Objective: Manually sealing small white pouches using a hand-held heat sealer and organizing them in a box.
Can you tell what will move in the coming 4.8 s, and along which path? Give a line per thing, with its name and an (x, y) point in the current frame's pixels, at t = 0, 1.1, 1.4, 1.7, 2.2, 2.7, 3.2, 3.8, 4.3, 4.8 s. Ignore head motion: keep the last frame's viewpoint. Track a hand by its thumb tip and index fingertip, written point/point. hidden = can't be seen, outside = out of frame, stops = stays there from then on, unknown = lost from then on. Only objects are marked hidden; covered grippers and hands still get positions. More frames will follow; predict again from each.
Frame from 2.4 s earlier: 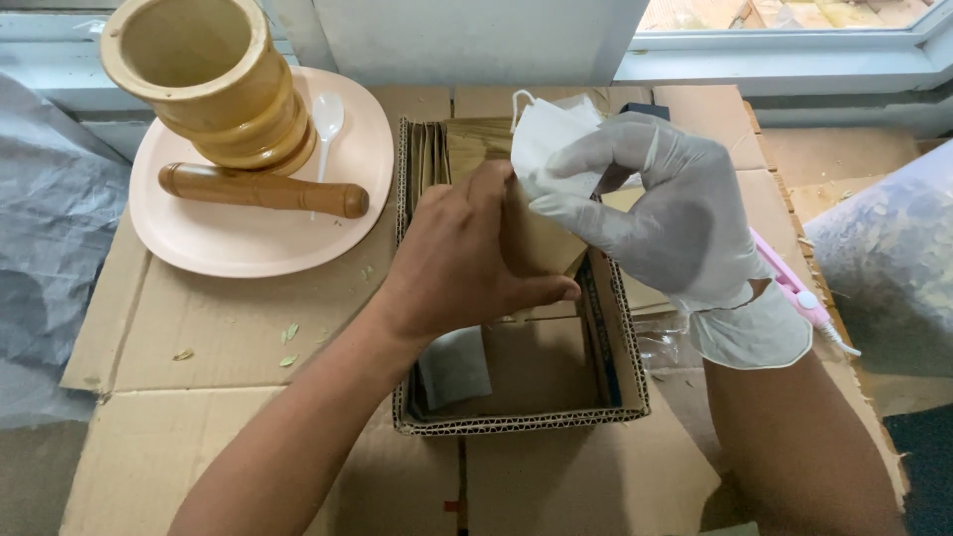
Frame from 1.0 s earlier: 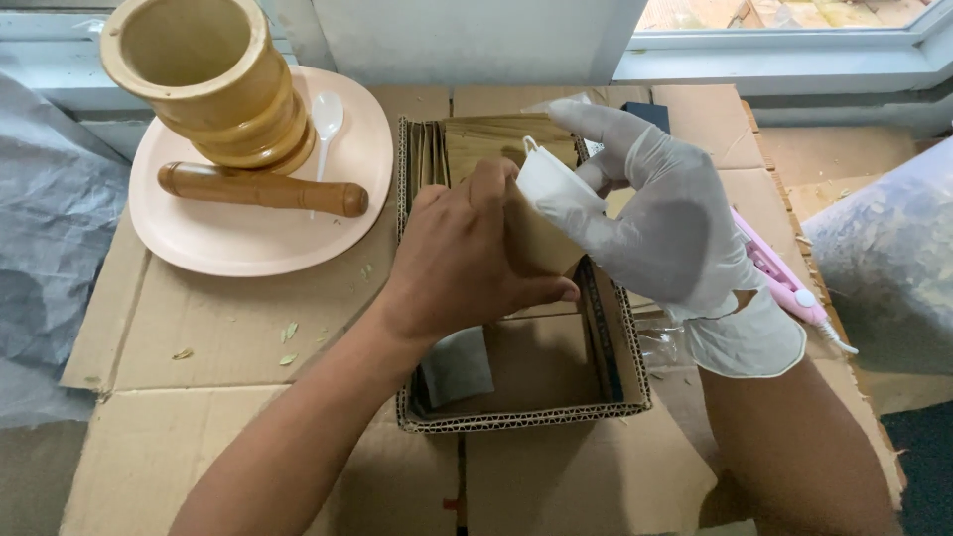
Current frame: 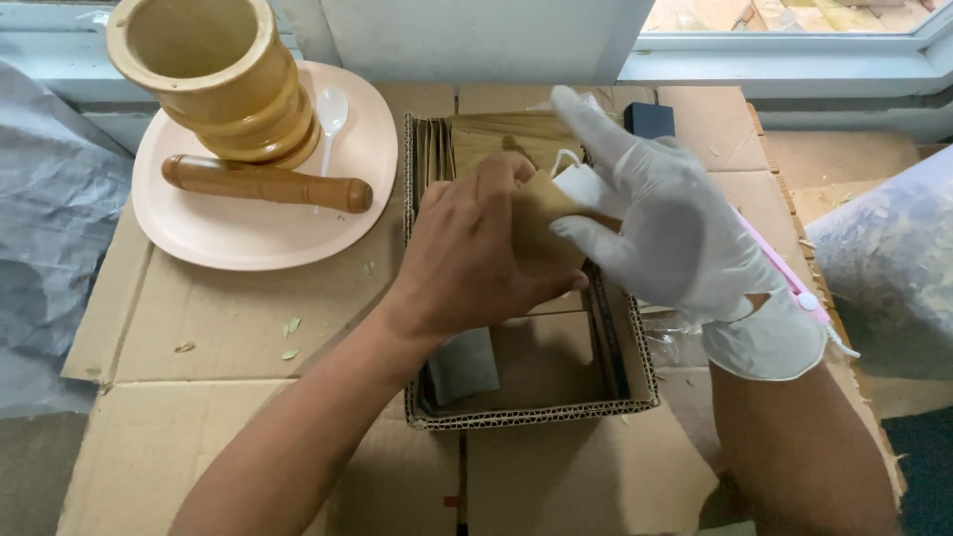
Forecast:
left hand: (581, 278)/(529, 180) (539, 204)/(537, 202) (537, 205)/(519, 197) (533, 208)/(515, 163) (529, 203)/(505, 161) (525, 194)/(504, 150) (517, 193)/(494, 146) (510, 189)/(491, 146) (517, 189)/(495, 148) (514, 188)/(478, 160)
right hand: (573, 232)/(561, 102) (551, 241)/(564, 97) (548, 229)/(548, 105) (542, 241)/(542, 110) (546, 234)/(532, 114) (541, 231)/(525, 121) (542, 218)/(537, 107) (538, 203)/(545, 98) (536, 197)/(559, 71) (527, 193)/(531, 122)

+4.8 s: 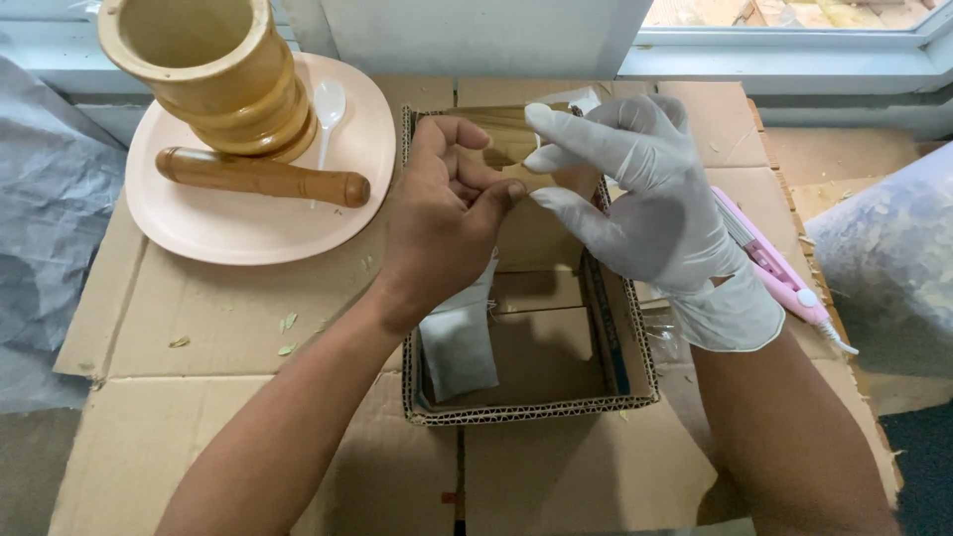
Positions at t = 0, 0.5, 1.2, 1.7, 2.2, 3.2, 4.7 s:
left hand: (518, 181)/(482, 152) (528, 198)/(495, 174) (512, 187)/(492, 165) (508, 185)/(493, 166) (497, 178)/(497, 157) (500, 213)/(468, 126) (502, 196)/(490, 162)
right hand: (532, 187)/(538, 113) (553, 210)/(543, 97) (540, 204)/(546, 106) (559, 205)/(546, 110) (553, 187)/(567, 75) (584, 205)/(548, 126) (547, 205)/(572, 176)

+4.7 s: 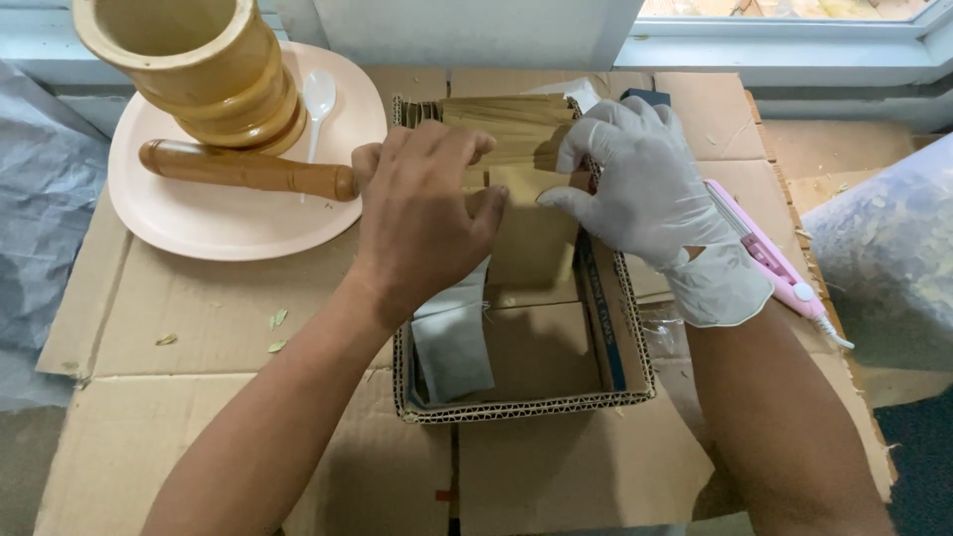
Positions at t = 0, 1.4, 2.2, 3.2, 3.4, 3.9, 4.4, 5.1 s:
brown kraft paper pouch: (532, 225) (531, 208) (530, 200) (523, 189) (523, 189) (523, 189) (557, 223) (535, 234)
pink hand-held heat sealer: (758, 249) (758, 249) (758, 249) (779, 222) (769, 222) (802, 210) (773, 141) (579, 167)
left hand: (496, 189)/(483, 155) (557, 262)/(502, 124) (555, 269)/(512, 131) (731, 243)/(712, 220) (734, 256)/(739, 218) (722, 244)/(738, 214) (570, 200)/(556, 148) (491, 197)/(484, 197)
right hand: (542, 198)/(567, 168) (517, 237)/(506, 144) (519, 241)/(511, 153) (720, 233)/(748, 202) (719, 261)/(747, 232) (744, 242)/(772, 210) (709, 199)/(731, 111) (551, 206)/(571, 126)

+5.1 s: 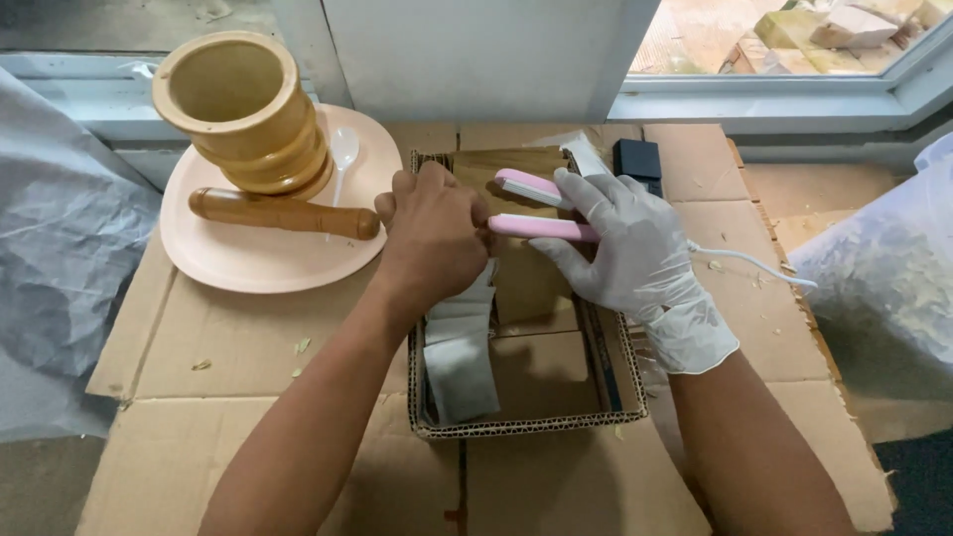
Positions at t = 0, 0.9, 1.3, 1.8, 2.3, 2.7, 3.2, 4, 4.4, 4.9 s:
pink hand-held heat sealer: (557, 210) (572, 199) (568, 219) (568, 224) (566, 215) (554, 229) (553, 222) (542, 211) (548, 218) (549, 221)
left hand: (488, 235)/(483, 235) (486, 225)/(489, 220) (479, 221)/(507, 206) (505, 237)/(490, 211) (518, 247)/(512, 245) (515, 248)/(513, 248) (517, 243)/(509, 239) (504, 235)/(481, 226) (535, 238)/(522, 204) (532, 239)/(523, 213)
right hand: (541, 242)/(556, 175) (566, 226)/(590, 159) (565, 239)/(577, 186) (565, 235)/(576, 200) (559, 234)/(576, 189) (554, 239)/(568, 202) (552, 237)/(563, 203) (541, 216)/(543, 192) (540, 228)/(543, 200) (541, 230)/(545, 213)

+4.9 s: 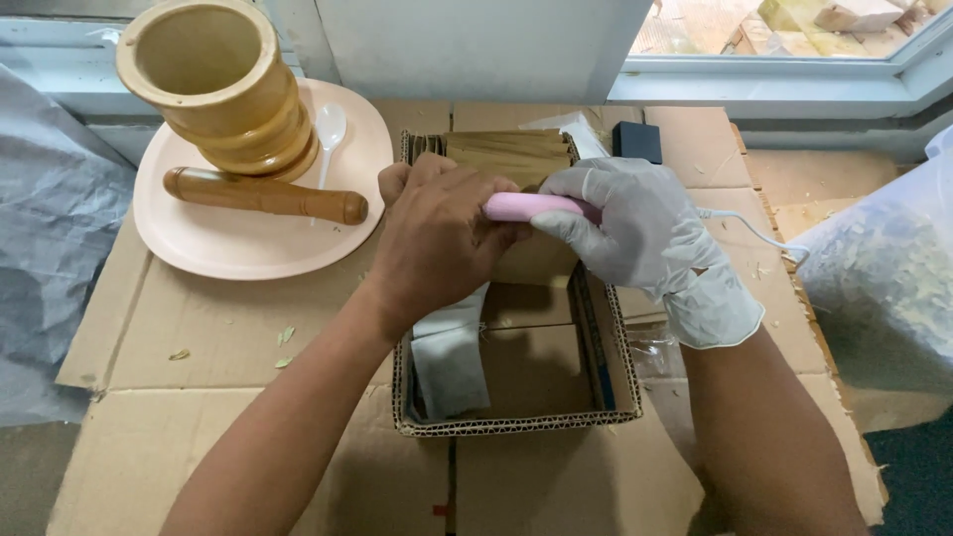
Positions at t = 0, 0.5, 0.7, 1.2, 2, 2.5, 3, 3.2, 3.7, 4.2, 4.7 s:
left hand: (527, 227)/(518, 199) (532, 231)/(524, 203) (531, 229)/(524, 200) (539, 236)/(515, 165) (521, 227)/(514, 201) (541, 234)/(521, 201) (523, 242)/(499, 144) (513, 235)/(494, 144) (512, 240)/(506, 177) (553, 243)/(528, 179) (544, 236)/(511, 190)
right hand: (536, 217)/(541, 198) (525, 227)/(526, 205) (534, 230)/(532, 203) (538, 210)/(536, 199) (539, 213)/(538, 198) (534, 215)/(535, 203) (534, 216)/(537, 204) (534, 214)/(538, 208) (533, 210)/(535, 218) (534, 209)/(535, 210) (532, 212)/(528, 215)

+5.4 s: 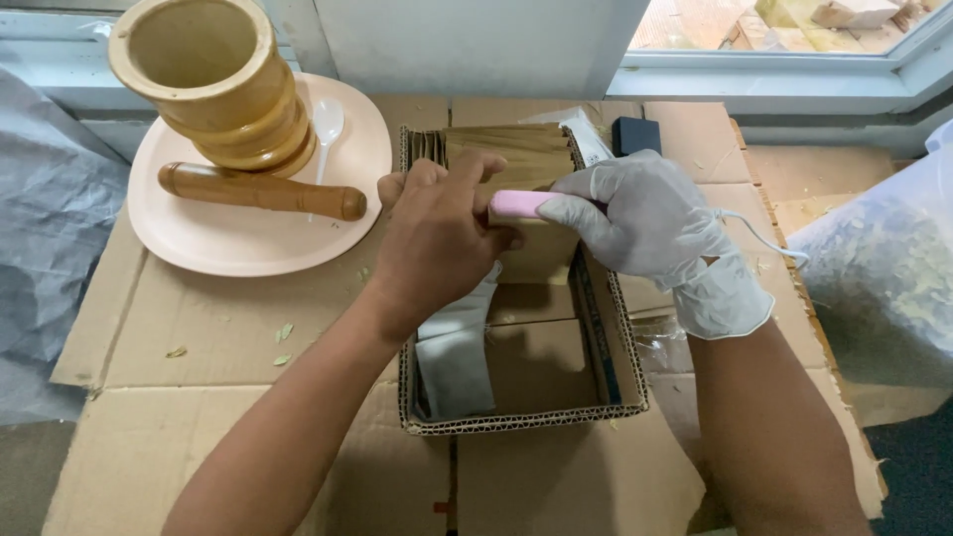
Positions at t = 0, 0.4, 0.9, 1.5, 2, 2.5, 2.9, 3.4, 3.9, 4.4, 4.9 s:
left hand: (515, 234)/(499, 168) (516, 242)/(498, 176) (502, 228)/(493, 173) (496, 231)/(488, 167) (507, 227)/(492, 169) (509, 228)/(497, 178) (513, 233)/(506, 194) (522, 228)/(483, 160) stops
right hand: (543, 202)/(539, 204) (544, 202)/(543, 200) (546, 203)/(545, 184) (555, 193)/(558, 169) (541, 212)/(544, 192) (548, 204)/(550, 202) (548, 201)/(548, 204) (545, 204)/(547, 199) (546, 205)/(546, 182) (546, 217)/(544, 171) (539, 217)/(542, 179)

